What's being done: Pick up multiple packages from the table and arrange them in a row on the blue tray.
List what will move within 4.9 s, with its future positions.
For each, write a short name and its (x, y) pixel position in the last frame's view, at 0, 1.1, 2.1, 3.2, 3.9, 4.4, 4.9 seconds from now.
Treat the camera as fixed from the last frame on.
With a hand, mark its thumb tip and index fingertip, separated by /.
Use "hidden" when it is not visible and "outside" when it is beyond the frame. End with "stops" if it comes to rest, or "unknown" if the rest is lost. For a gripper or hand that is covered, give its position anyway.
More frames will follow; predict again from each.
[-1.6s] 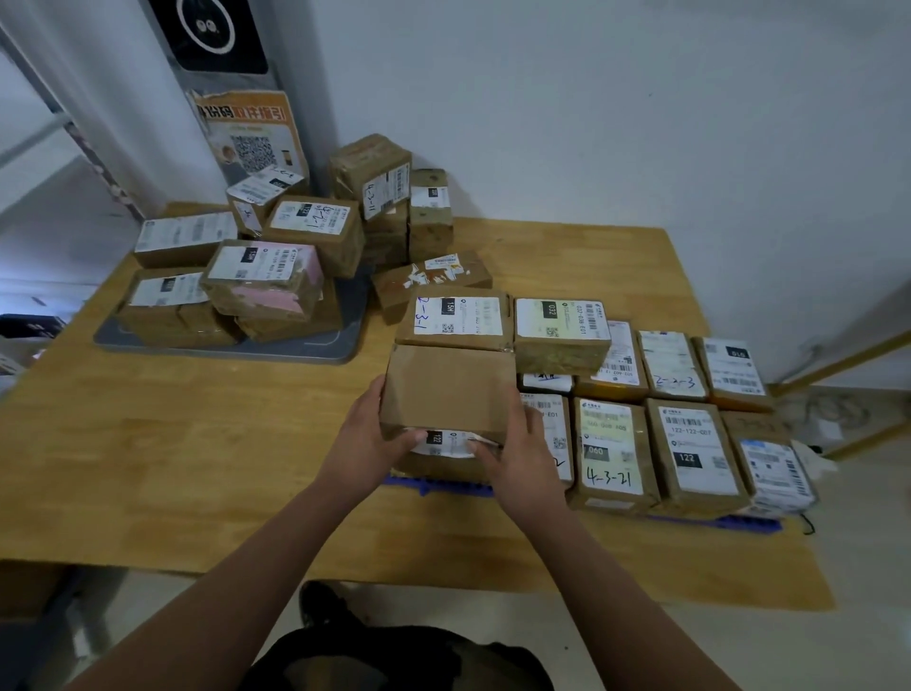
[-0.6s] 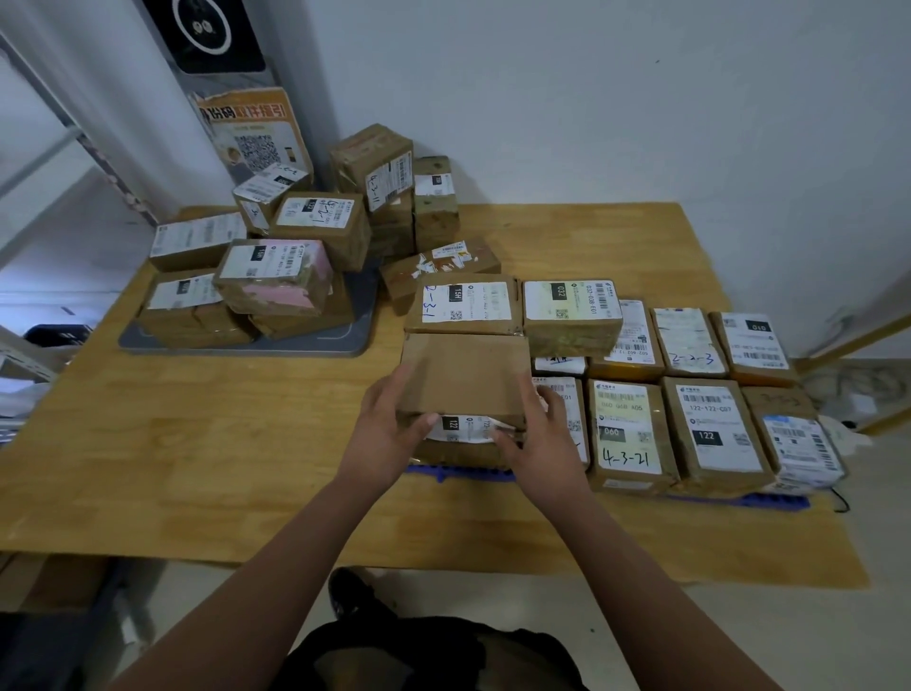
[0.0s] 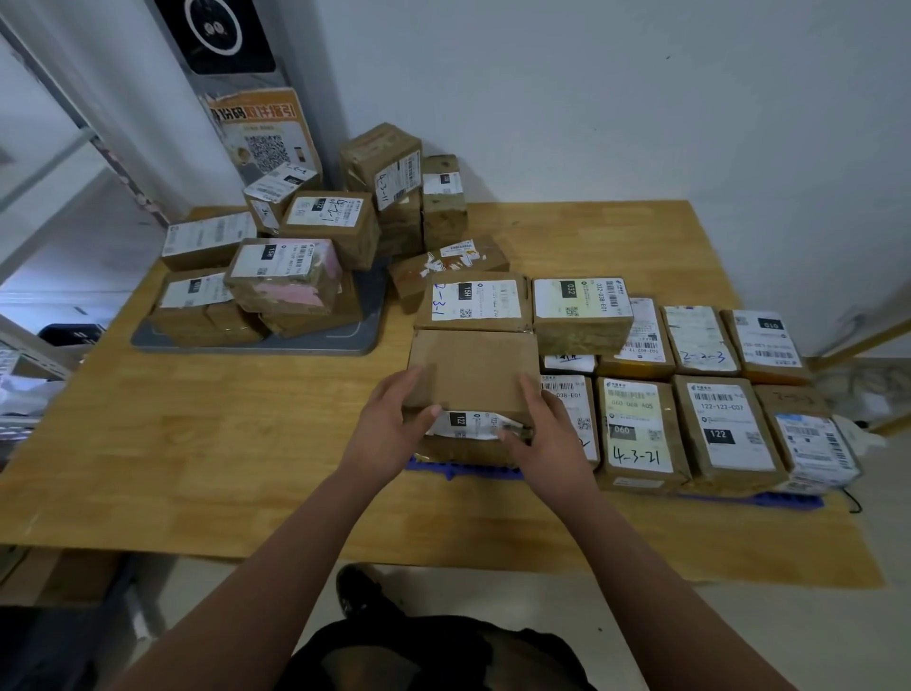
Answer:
cardboard box with white 032 label: (201, 306) (201, 306) (201, 306) (194, 315) (143, 314) (158, 277) (248, 242)
left hand: (433, 402)/(416, 360) (337, 361)/(321, 320) (158, 337)/(150, 311) (143, 312)/(134, 309) (103, 319)/(85, 298) (133, 318)/(95, 259) (221, 284)/(196, 217)
right hand: (501, 425)/(524, 368) (423, 381)/(440, 324) (183, 317)/(200, 282) (201, 322)/(225, 293) (140, 323)/(179, 285) (142, 319)/(184, 246) (229, 283)/(277, 212)

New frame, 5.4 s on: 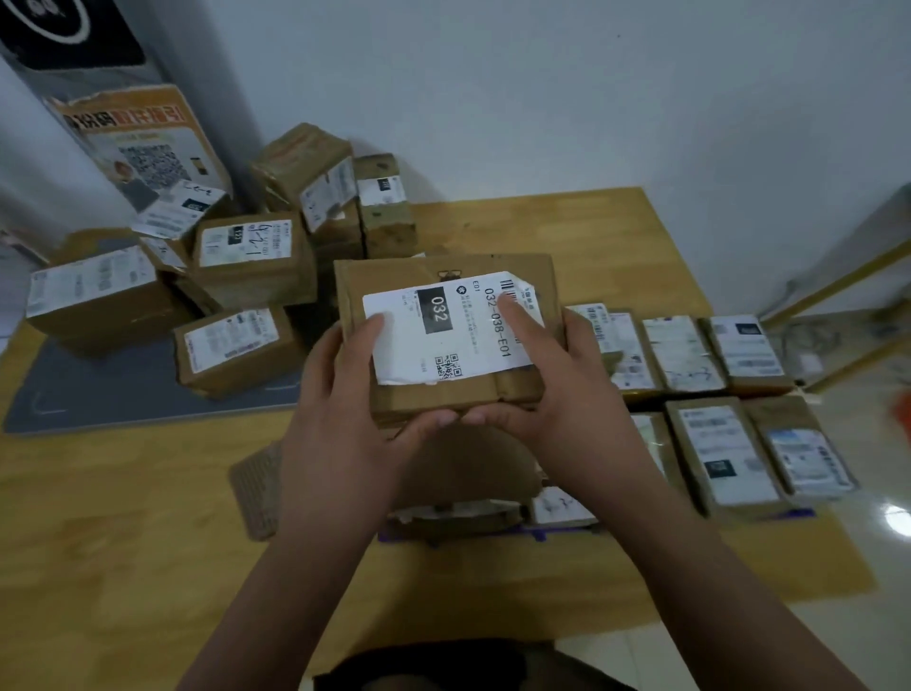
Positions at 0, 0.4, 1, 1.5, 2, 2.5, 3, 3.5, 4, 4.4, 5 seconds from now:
cardboard box with white 032 label: (448, 333) (641, 349) (650, 417) (616, 433) (600, 433) (598, 438) (608, 441) stops
cardboard box with pink patch: (259, 492) (259, 492) (259, 492) (259, 492) (259, 492) (259, 492) (259, 492) (259, 492) (259, 492) (254, 472) (286, 472)
left hand: (452, 413)/(380, 314) (651, 419)/(587, 314) (669, 479)/(592, 394) (614, 480)/(567, 407) (589, 496)/(549, 412) (557, 500)/(544, 423) (612, 470)/(555, 424) (517, 456)/(491, 410) (240, 459)/(237, 421) (236, 475)/(199, 420) (275, 510)/(235, 446)
right hand: (459, 407)/(500, 285) (654, 425)/(694, 310) (675, 471)/(698, 381) (649, 479)/(665, 410) (632, 486)/(648, 417) (635, 493)/(664, 410) (634, 481)/(661, 397) (553, 444)/(550, 390) (277, 457)/(268, 406) (243, 448)/(262, 399) (281, 455)/(322, 403)

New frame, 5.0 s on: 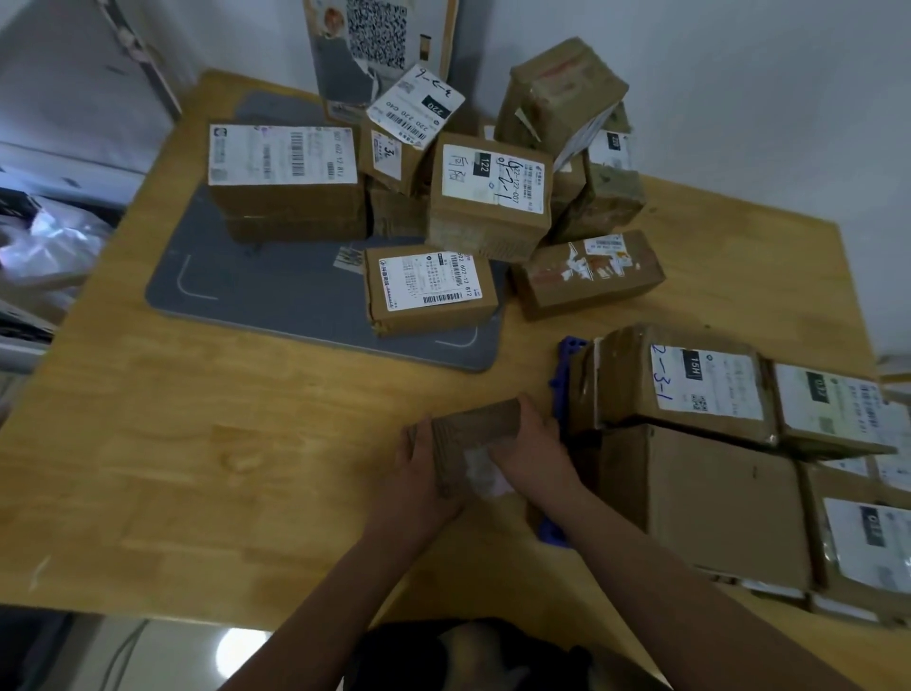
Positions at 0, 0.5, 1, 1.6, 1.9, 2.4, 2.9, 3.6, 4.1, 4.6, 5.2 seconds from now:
cardboard box with pink patch: (470, 449) (504, 363) (844, 401) outside outside outside outside stops
left hand: (469, 493)/(426, 408) (479, 368)/(419, 305) (825, 412)/(817, 354) outside outside outside/(892, 390) (909, 417)/(884, 378) outside/(905, 381) (803, 406)/(776, 353) (496, 322)/(473, 273) (433, 227)/(420, 201)
right hand: (486, 438)/(524, 389) (569, 364)/(606, 295) outside outside outside outside outside outside (856, 413)/(839, 365) (613, 322)/(612, 267) (523, 221)/(543, 198)

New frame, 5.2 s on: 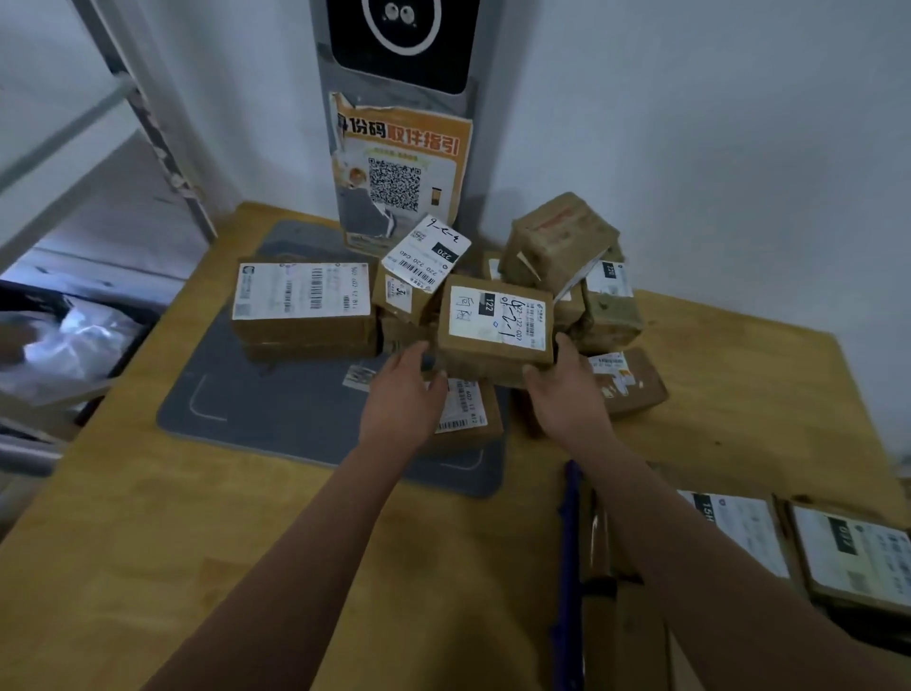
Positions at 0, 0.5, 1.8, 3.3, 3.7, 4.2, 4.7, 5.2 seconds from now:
cardboard box labelled 122, marked 4-2-1: (495, 329) (497, 332) outside outside outside outside stops
left hand: (440, 369)/(428, 341) (460, 347)/(451, 341) outside outside outside outside outside (883, 589)/(854, 509)
right hand: (526, 364)/(545, 338) (532, 338)/(534, 344) outside outside outside outside outside outside

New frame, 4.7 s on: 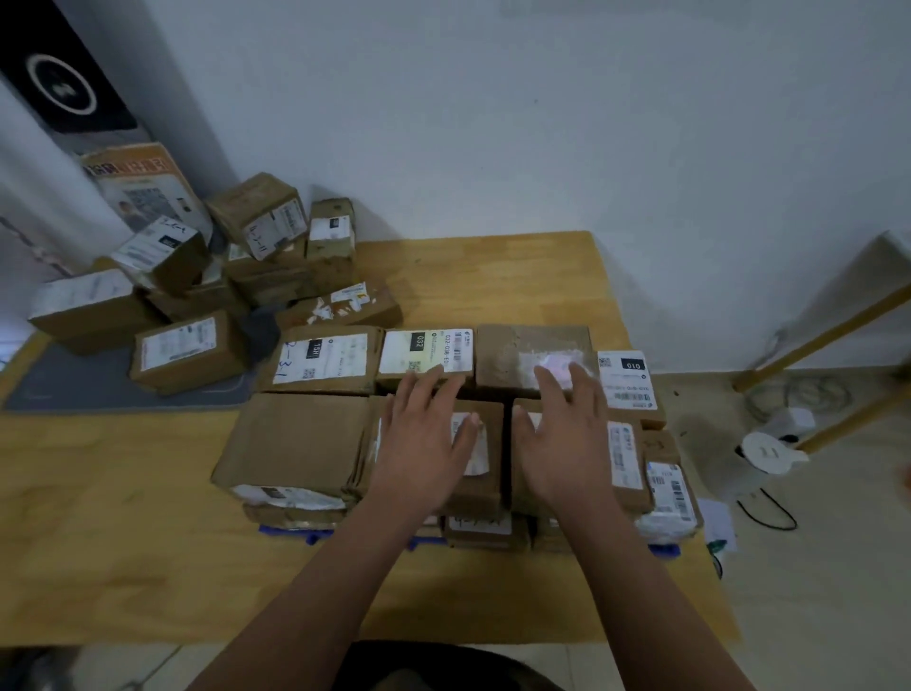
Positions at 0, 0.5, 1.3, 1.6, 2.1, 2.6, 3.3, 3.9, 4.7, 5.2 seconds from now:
long brown box with torn label scraps: (339, 308) (339, 308) (334, 314) (350, 322) (352, 307) (378, 249) (667, 319) (662, 409) (653, 441) (657, 429)
left hand: (471, 410)/(460, 371) (246, 315)/(235, 276) (258, 328)/(261, 305) (302, 342)/(286, 310) (295, 317)/(284, 288) (307, 236)/(276, 203) (638, 236)/(602, 203) (680, 334)/(657, 305) (667, 365)/(651, 341) (648, 344)/(636, 315)
right hand: (520, 404)/(543, 365) (340, 316)/(349, 273) (331, 297)/(354, 286) (353, 311)/(377, 286) (367, 281)/(391, 280) (411, 225)/(450, 233) (722, 347)/(763, 357) (714, 436)/(724, 435) (694, 470)/(699, 467) (690, 436)/(712, 417)

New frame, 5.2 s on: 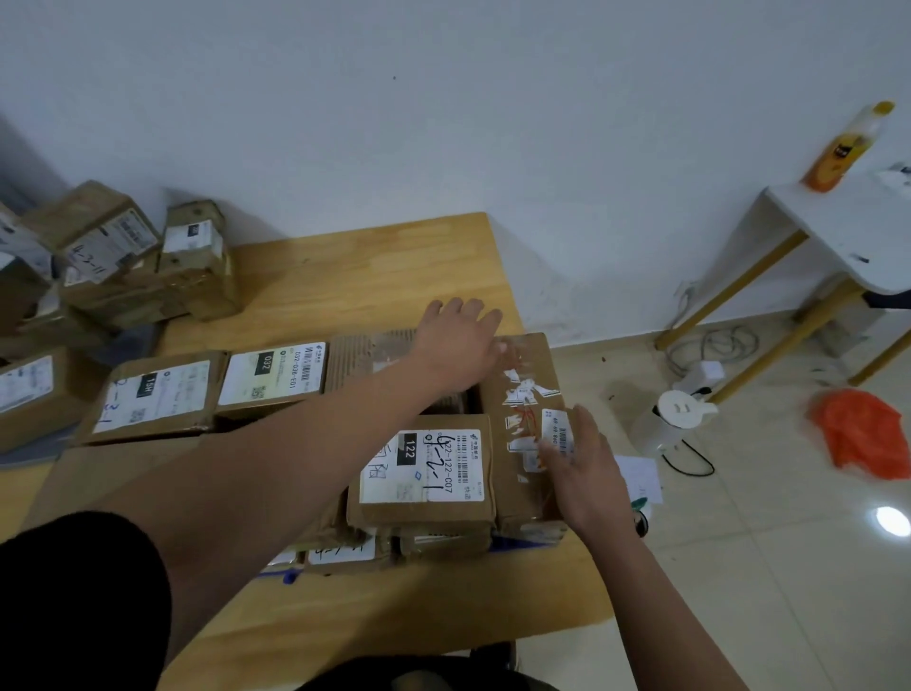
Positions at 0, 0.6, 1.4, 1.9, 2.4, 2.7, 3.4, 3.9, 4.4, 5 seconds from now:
long brown box with torn label scraps: (524, 425) (519, 390) stops
narrow olive-brown package with 220 label: (196, 254) (196, 254) (196, 254) (196, 254) (196, 254) (196, 254) (196, 248) (194, 248) (128, 190) (136, 200)
left hand: (501, 339)/(494, 308) (433, 369)/(417, 326) (74, 391)/(51, 342) outside outside (20, 372)/(29, 341) (188, 305)/(182, 283) (185, 309)/(195, 288) (31, 231)/(114, 257) (106, 252)/(146, 266)
right hand: (539, 434)/(567, 408) (510, 418)/(532, 371) (195, 395)/(209, 337) outside (33, 334)/(61, 296) (119, 306)/(153, 277) (201, 258)/(226, 276) (208, 258)/(214, 272) (152, 231)/(152, 242) (157, 235)/(168, 249)

